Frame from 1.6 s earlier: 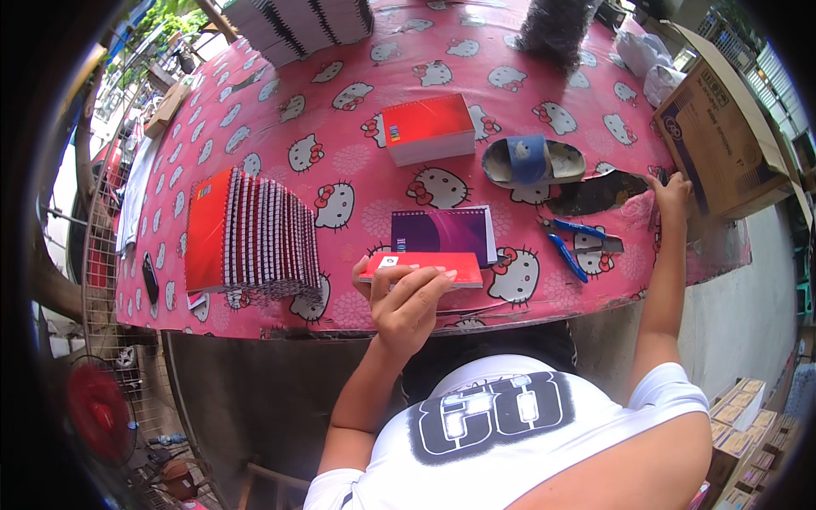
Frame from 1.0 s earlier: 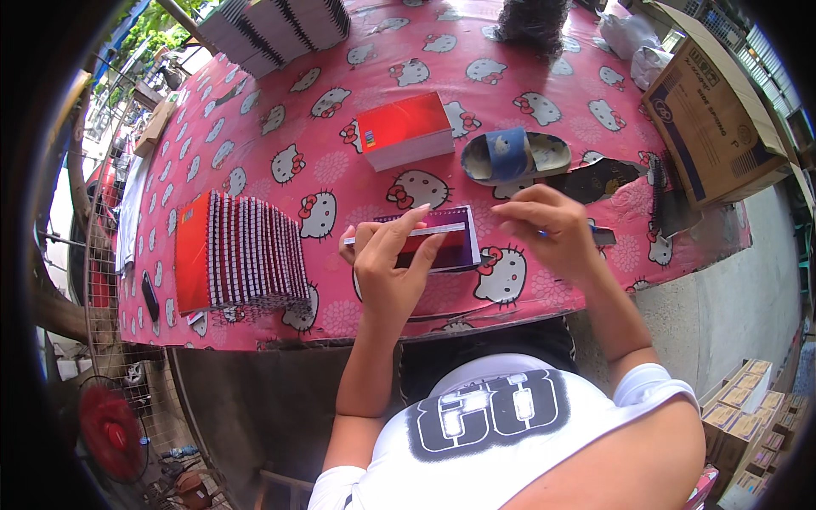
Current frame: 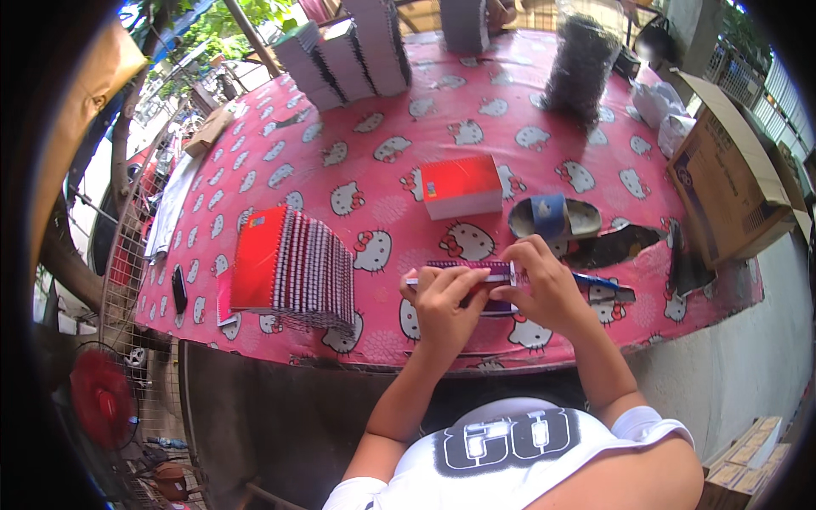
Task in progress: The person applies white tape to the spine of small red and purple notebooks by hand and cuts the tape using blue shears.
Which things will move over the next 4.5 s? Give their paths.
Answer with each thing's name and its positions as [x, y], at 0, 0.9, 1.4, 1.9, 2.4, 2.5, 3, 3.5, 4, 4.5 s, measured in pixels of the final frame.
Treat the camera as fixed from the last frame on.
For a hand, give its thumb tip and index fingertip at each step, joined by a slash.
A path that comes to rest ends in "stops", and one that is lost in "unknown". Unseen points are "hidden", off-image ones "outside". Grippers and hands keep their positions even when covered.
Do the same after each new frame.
small red notebook: [467, 283] [476, 279] [480, 277] [476, 283] [475, 279] [480, 274] [481, 272] [484, 268] [452, 277] [454, 279]
blue slide sandal: [555, 218] [556, 202] [519, 230] [521, 230] [499, 236] [494, 228] [498, 228] [561, 185] [561, 205] [561, 205]
blue-handled cutters: [593, 282] [593, 282] [593, 282] [593, 282] [593, 282] [593, 282] [593, 282] [593, 282] [530, 313] [480, 338]
black spiral coil: [523, 277] [530, 276] [521, 275] [512, 284] [507, 274] [506, 264] [495, 262] [493, 258] hidden hidden
left hand: [484, 288]/[482, 271] [499, 287]/[488, 267] [488, 278]/[471, 264] [453, 276]/[435, 254] [436, 273]/[426, 250] [437, 272]/[428, 252] [439, 268]/[428, 243] [449, 278]/[437, 260] [475, 312]/[465, 303] [445, 309]/[435, 306]
right hand: [500, 280]/[508, 268] [573, 234]/[579, 207] [541, 250]/[531, 220] [512, 249]/[503, 222] [505, 253]/[483, 217] [512, 253]/[493, 222] [508, 238]/[494, 210] [580, 213]/[586, 190] [543, 329]/[544, 293] [514, 328]/[494, 319]

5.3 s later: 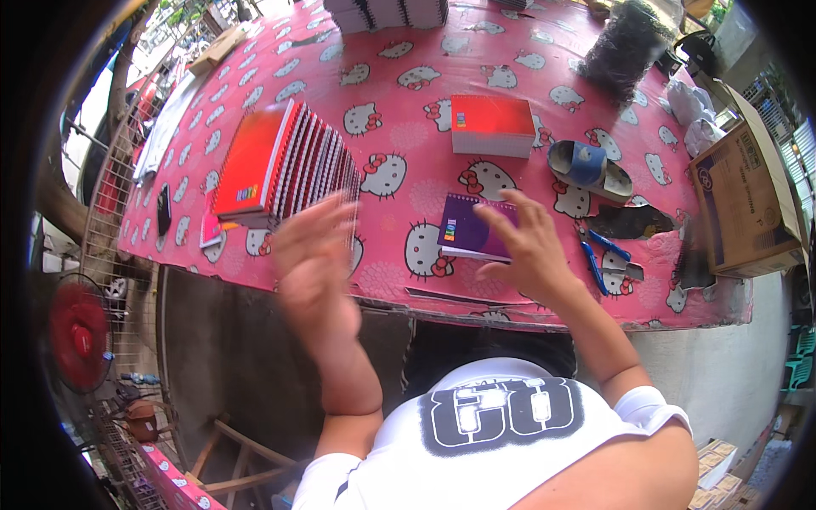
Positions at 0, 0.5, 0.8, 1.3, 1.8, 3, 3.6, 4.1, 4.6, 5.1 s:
small purple notebook: [474, 227] [495, 224] [489, 218] [493, 219] [495, 224] [505, 223] [496, 228] stops
left hand: [317, 244]/[314, 207] [410, 224]/[408, 213] [409, 226]/[408, 214] [416, 211]/[417, 199] [459, 232]/[463, 189] [527, 232]/[520, 211] [522, 232]/[510, 221] [519, 230]/[509, 220] [516, 232]/[508, 218] [511, 233]/[506, 220]
right hand: [488, 253]/[489, 206] [463, 254]/[439, 239] [465, 251]/[447, 242] [487, 218]/[471, 206] [516, 233]/[528, 205] [691, 222]/[693, 214] [549, 234]/[552, 220] [550, 232]/[544, 222] [541, 233]/[545, 221] [531, 230]/[541, 225]

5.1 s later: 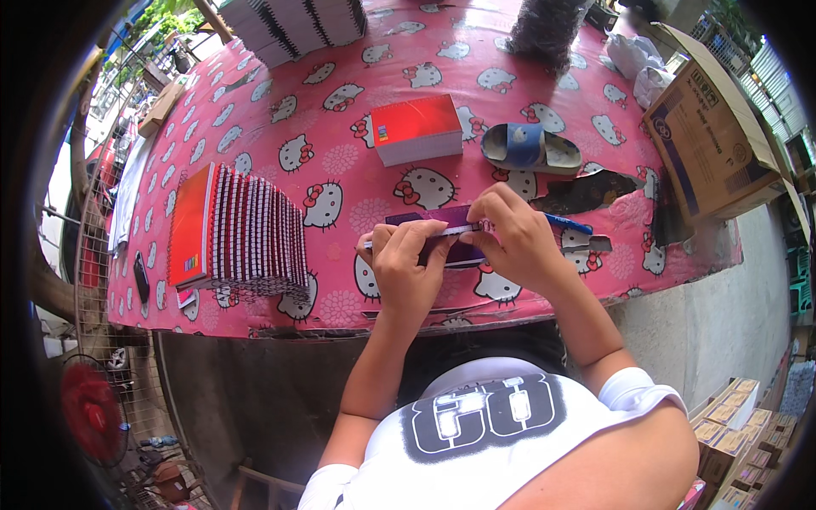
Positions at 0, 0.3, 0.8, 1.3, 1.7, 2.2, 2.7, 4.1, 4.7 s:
small purple notebook: [431, 238] [432, 243] [445, 237] [447, 232] [454, 232] [452, 226] [447, 231] [445, 236] [430, 240]
blue slide sandal: [530, 148] [530, 148] [520, 138] [514, 193] [508, 182] [508, 140] [519, 167] stops
black spiral coil: [495, 226] [501, 230] [512, 236] [495, 229] [493, 224] [485, 217] [466, 216] hidden hidden
left hand: [451, 237]/[441, 226] [450, 240]/[442, 231] [466, 234]/[456, 218] [470, 233]/[452, 221] [447, 223]/[431, 206] [444, 221]/[426, 210] [441, 227]/[425, 216] [443, 230]/[426, 217] [431, 231]/[407, 209]
right hand: [469, 230]/[478, 223] [477, 226]/[477, 222] [542, 167]/[550, 143] [534, 211]/[528, 172] [519, 199]/[510, 171] [533, 165]/[533, 139] [463, 219]/[470, 207] [467, 244]/[470, 224] [448, 248]/[458, 233]

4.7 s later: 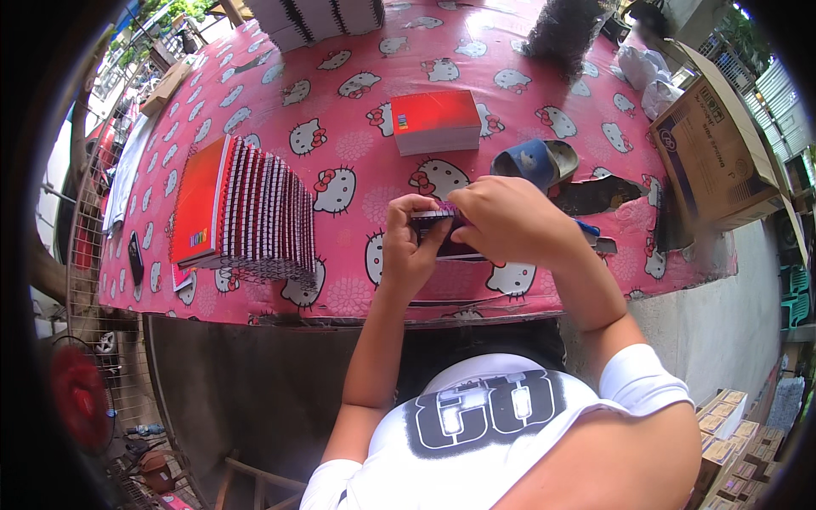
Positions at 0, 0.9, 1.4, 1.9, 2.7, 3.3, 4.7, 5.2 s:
small purple notebook: [449, 227] [460, 212] [439, 219] [408, 201] [365, 183] stops
small purple notebook: [473, 236] [473, 236] [473, 236] [473, 236] [460, 217] [445, 224] [455, 225] [454, 225]
blue-handled cutters: [585, 229] [585, 229] [505, 275] [500, 260] [586, 224] stops
left hand: [449, 218]/[427, 195] [448, 236]/[431, 230] [456, 269]/[457, 260] [384, 237]/[364, 238] [353, 230]/[364, 221] [405, 219]/[379, 181] [481, 226]/[470, 214] [481, 227]/[472, 213]
right hand: [466, 236]/[476, 222] [550, 231]/[574, 194] [506, 300]/[508, 258] [502, 274]/[495, 250] [422, 253]/[412, 247] [478, 222]/[486, 183] [530, 224]/[516, 203] [506, 225]/[499, 210]

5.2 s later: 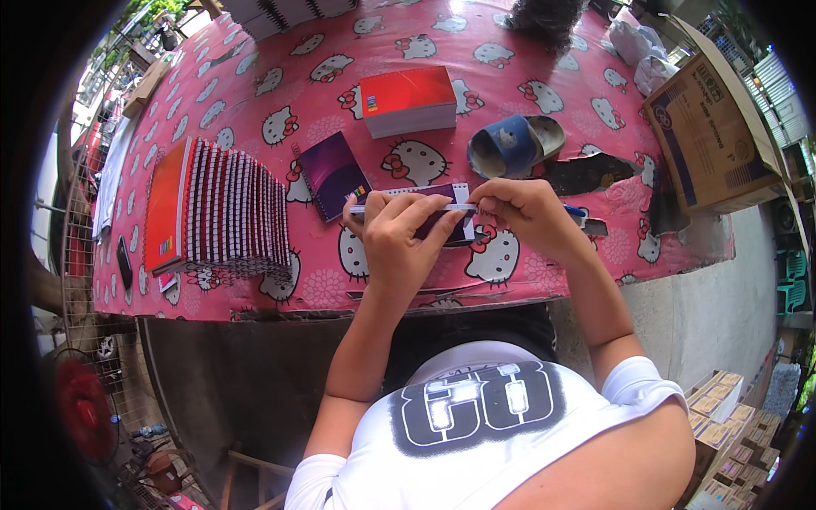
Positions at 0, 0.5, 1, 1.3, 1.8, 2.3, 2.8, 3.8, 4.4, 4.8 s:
small purple notebook: [423, 215] [421, 216] [420, 216] [421, 217] [430, 216] [429, 209] [427, 208] [412, 204] [411, 205] [323, 185]
blue slide sandal: [516, 145] [516, 145] [516, 145] [516, 145] [512, 132] [488, 163] [467, 136] [517, 144] stops
blue-handled cutters: [574, 212] [574, 212] [574, 212] [574, 212] [574, 212] [574, 212] [574, 212] [499, 243] [464, 260] [545, 216]
black spiral coil: [497, 208] [488, 207] [493, 209] [495, 211] [500, 214] [486, 203] [463, 195] hidden hidden hidden
left hand: [455, 216]/[444, 201] [450, 219]/[443, 199] [446, 219]/[443, 200] [446, 219]/[443, 200] [459, 219]/[451, 195] [459, 211]/[441, 182] [407, 196]/[386, 173] [441, 236]/[433, 227] [426, 236]/[422, 230] [318, 205]/[302, 208]
right hand: [482, 212]/[473, 196] [465, 216]/[471, 193] [461, 212]/[468, 198] [462, 212]/[466, 202] [540, 156]/[539, 120] [507, 178]/[506, 144] [473, 171]/[462, 143] [515, 263]/[516, 224] [486, 268]/[471, 253] [542, 232]/[545, 202]

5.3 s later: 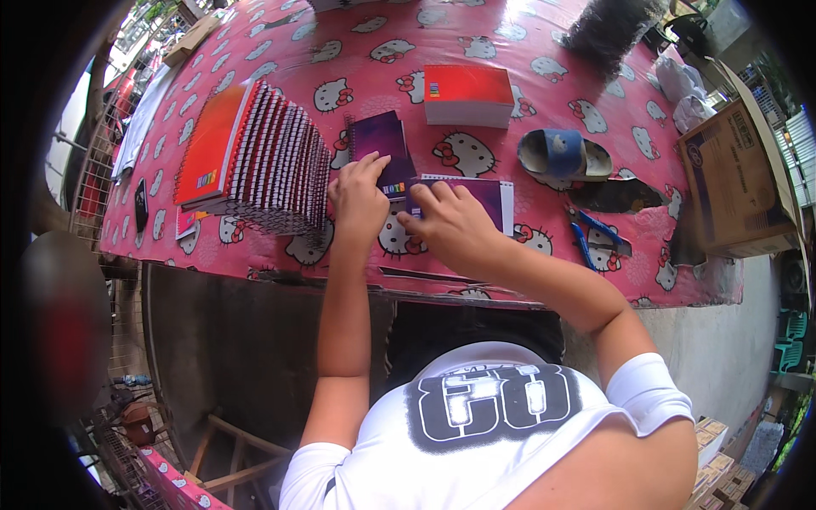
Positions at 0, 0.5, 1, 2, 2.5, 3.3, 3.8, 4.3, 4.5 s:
black spiral coil: hidden hidden hidden hidden hidden [548, 197] [536, 198] [546, 210] [550, 214]
left hand: [374, 185]/[384, 160] [368, 183]/[379, 163] [371, 178]/[372, 157] [490, 198]/[487, 189] [502, 198]/[494, 181] [503, 201]/[494, 183] [499, 200]/[494, 186] [499, 205]/[492, 193] [500, 209]/[494, 196]
right hand: [433, 239]/[409, 219] [446, 224]/[427, 218] [448, 213]/[427, 200] [581, 194]/[590, 185] [657, 190]/[662, 179] [529, 195]/[534, 187] [518, 200]/[525, 186] [517, 199]/[521, 198] [575, 176]/[578, 160]

